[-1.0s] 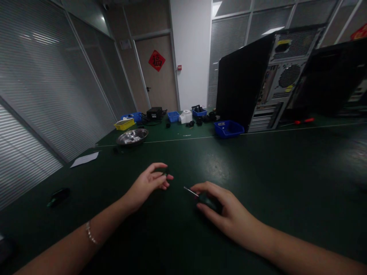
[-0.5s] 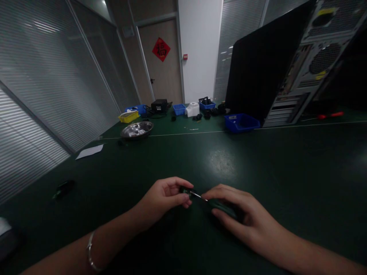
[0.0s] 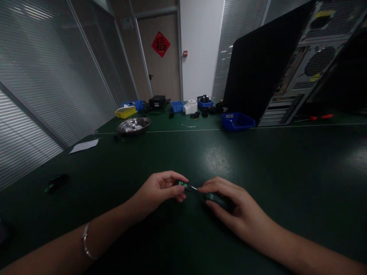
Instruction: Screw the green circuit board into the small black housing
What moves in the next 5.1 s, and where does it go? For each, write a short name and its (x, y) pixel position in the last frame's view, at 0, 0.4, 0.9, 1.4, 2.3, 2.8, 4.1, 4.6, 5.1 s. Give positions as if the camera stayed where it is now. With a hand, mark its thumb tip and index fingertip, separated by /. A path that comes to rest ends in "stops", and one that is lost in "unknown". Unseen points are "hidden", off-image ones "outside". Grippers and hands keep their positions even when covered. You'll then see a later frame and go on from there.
small black housing with green circuit board: (183, 186) (183, 189) (184, 191) (184, 192) (180, 192) (179, 187) (172, 179) (179, 185) (184, 192)
left hand: (186, 189)/(188, 182) (189, 194)/(192, 186) (189, 196)/(192, 190) (190, 199)/(192, 191) (188, 202)/(192, 192) (186, 194)/(189, 183) (183, 184)/(180, 174) (188, 194)/(186, 185) (191, 205)/(192, 193)
right hand: (209, 202)/(199, 194) (210, 205)/(199, 196) (206, 206)/(195, 197) (207, 208)/(195, 198) (204, 208)/(192, 199) (204, 206)/(193, 197) (207, 205)/(196, 195) (206, 203)/(196, 195) (206, 207)/(195, 200)

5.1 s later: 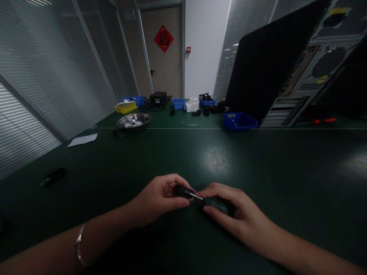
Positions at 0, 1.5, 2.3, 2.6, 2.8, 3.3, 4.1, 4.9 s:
left hand: (191, 205)/(192, 192) (189, 189)/(193, 184) (184, 189)/(196, 182) (186, 191)/(197, 187) (187, 190)/(198, 189) (188, 193)/(198, 199) (188, 193)/(198, 201) (184, 190)/(192, 183)
right hand: (206, 208)/(195, 200) (207, 207)/(195, 197) (207, 206)/(195, 195) (207, 209)/(195, 198) (208, 208)/(195, 198) (209, 214)/(196, 203) (208, 216)/(195, 205) (212, 211)/(200, 201)

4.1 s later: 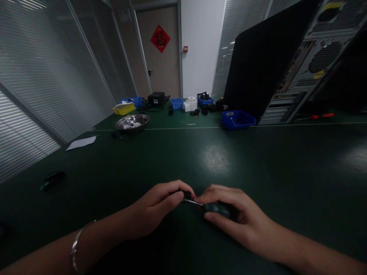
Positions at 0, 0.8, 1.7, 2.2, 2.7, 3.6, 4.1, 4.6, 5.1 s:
green-handled screwdriver: (212, 208) (214, 203) (203, 251) (211, 237) (214, 224) (211, 215) (213, 219) (218, 213) (218, 217)
small black housing with green circuit board: (186, 195) (184, 186) (182, 179) (184, 184) (195, 204) (190, 210) (189, 212) (122, 143) (114, 147)
left hand: (186, 193)/(196, 200) (182, 190)/(191, 183) (183, 177)/(186, 172) (185, 184)/(190, 174) (196, 212)/(204, 197) (200, 230)/(206, 206) (201, 229)/(207, 209) (123, 145)/(125, 141) (113, 142)/(116, 141)
right hand: (207, 215)/(193, 204) (210, 210)/(199, 201) (204, 256)/(180, 243) (211, 241)/(197, 236) (211, 228)/(196, 225) (205, 222)/(199, 221) (206, 225)/(197, 224) (211, 218)/(200, 215) (211, 224)/(200, 222)

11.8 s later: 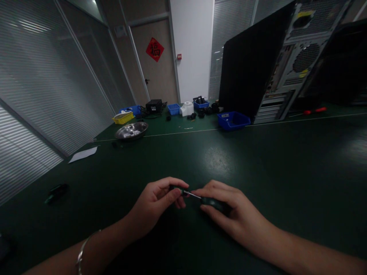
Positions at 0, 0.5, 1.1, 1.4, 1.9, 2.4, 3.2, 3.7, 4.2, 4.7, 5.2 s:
small black housing with green circuit board: (178, 190) (184, 197) (181, 195) (183, 196) (179, 186) (187, 199) (180, 184) (182, 184) (181, 189) (181, 194) (183, 193)
left hand: (182, 191)/(189, 189) (184, 192)/(191, 195) (185, 194)/(191, 192) (184, 193)/(192, 194) (181, 190)/(183, 184) (186, 201)/(199, 203) (178, 183)/(178, 172) (180, 184)/(182, 178) (182, 187)/(186, 188) (184, 190)/(192, 195) (181, 186)/(192, 193)
right hand: (204, 207)/(188, 196) (203, 209)/(187, 200) (204, 210)/(189, 200) (203, 211)/(189, 203) (202, 205)/(191, 198) (201, 208)/(191, 200) (202, 206)/(192, 197) (203, 206)/(191, 197) (204, 207)/(190, 199) (204, 213)/(188, 205) (204, 212)/(188, 203)

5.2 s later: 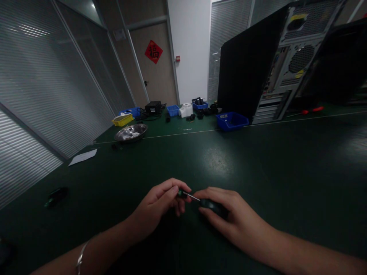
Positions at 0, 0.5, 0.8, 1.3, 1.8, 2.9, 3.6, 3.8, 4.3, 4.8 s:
small black housing with green circuit board: (182, 194) (183, 199) (181, 192) (125, 157) (121, 157) (179, 196) (179, 196) (179, 196) (181, 198) (182, 199)
left hand: (179, 186)/(191, 193) (181, 190)/(192, 199) (177, 184)/(189, 192) (124, 157)/(127, 154) (119, 158)/(119, 154) (186, 203)/(189, 195) (188, 199)/(191, 199) (188, 200)/(191, 199) (188, 204)/(192, 200) (189, 204)/(193, 202)
right hand: (203, 212)/(187, 203) (201, 214)/(187, 207) (201, 210)/(188, 202) (203, 209)/(191, 197) (204, 210)/(192, 199) (201, 209)/(188, 206) (201, 210)/(190, 208) (201, 210)/(190, 209) (201, 212)/(187, 211) (200, 213)/(188, 212)

